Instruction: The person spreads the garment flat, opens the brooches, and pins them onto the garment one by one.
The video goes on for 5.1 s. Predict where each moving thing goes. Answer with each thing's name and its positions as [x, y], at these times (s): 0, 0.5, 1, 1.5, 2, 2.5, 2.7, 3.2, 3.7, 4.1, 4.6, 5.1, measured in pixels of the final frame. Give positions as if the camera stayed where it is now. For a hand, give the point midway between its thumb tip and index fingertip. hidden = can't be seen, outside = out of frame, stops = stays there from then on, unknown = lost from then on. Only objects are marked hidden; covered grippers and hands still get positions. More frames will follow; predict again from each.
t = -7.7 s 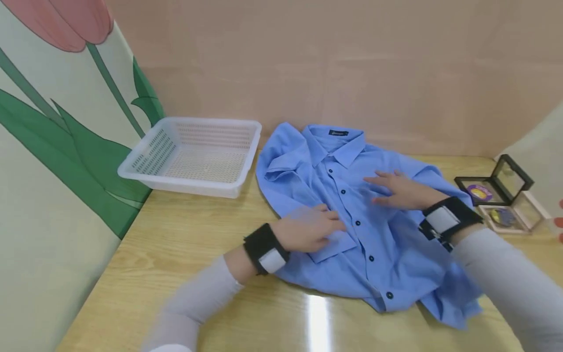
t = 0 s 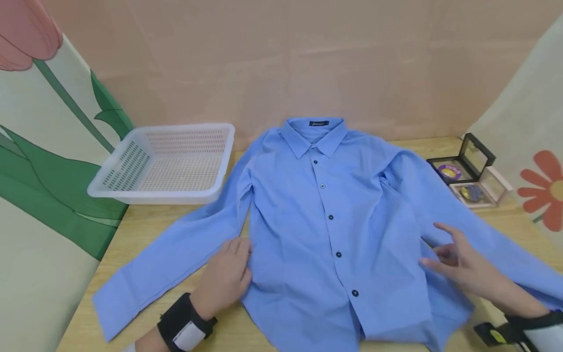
left hand: [263, 260] [284, 283] [279, 232] [283, 234] [276, 223] [275, 209] [283, 199] [285, 190] [306, 159] [311, 168] [284, 148] [265, 165]

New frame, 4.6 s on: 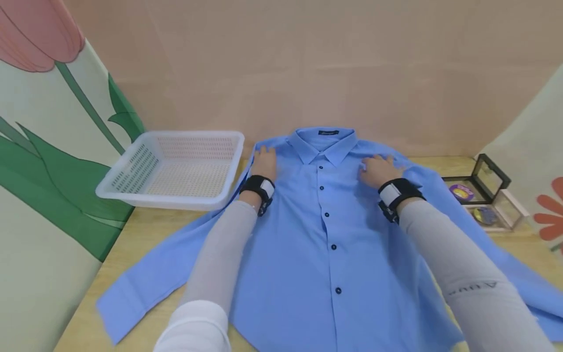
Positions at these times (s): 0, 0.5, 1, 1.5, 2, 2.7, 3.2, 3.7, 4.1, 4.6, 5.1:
left hand: [292, 158] [272, 174] [277, 173] [284, 172] [276, 224] [279, 233] [309, 219] [306, 219] [308, 234] unknown
right hand: [371, 167] [348, 181] [354, 183] [356, 184] [364, 205] [366, 232] [360, 232] [357, 231] [358, 230] [358, 226] [366, 219]

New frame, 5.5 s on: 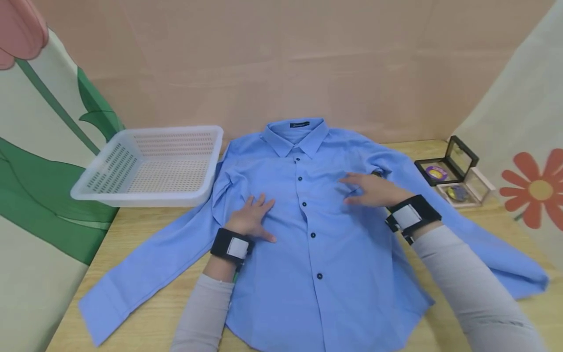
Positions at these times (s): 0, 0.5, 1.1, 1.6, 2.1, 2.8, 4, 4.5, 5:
right hand: [356, 191] [365, 183] [380, 164] [395, 158] [412, 154] [440, 161] unknown

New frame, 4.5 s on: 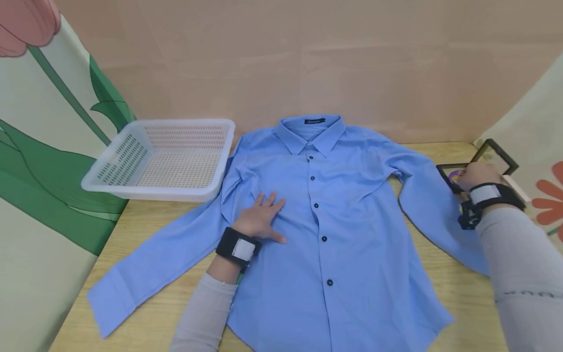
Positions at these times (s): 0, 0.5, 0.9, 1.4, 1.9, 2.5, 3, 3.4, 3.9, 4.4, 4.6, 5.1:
round purple and yellow brooch: hidden [457, 179] [455, 177] [454, 171] [444, 166] [410, 162] [377, 165] [358, 172] [327, 191] [319, 206] [320, 206] [331, 212]

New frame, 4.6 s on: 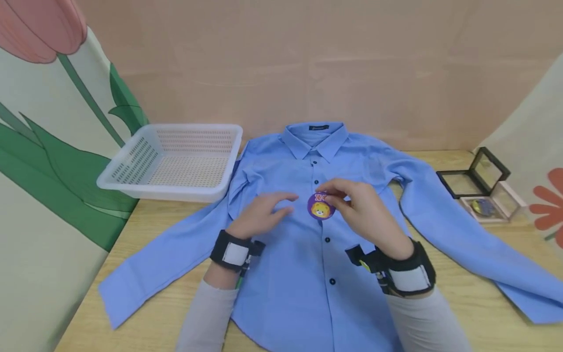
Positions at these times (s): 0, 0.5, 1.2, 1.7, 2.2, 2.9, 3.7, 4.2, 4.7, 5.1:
round purple and yellow brooch: [321, 205] [330, 209] [332, 212] [333, 201] [334, 198] [326, 193] [327, 184] [325, 180] [326, 184] [330, 184]
left hand: [311, 204] [325, 201] [343, 211] [344, 199] [342, 195] [333, 186] [339, 184] [337, 184] stops
right hand: [337, 195] [345, 194] [349, 195] [356, 200] [358, 196] [349, 192] [347, 185] [345, 185] [352, 180] [353, 181]

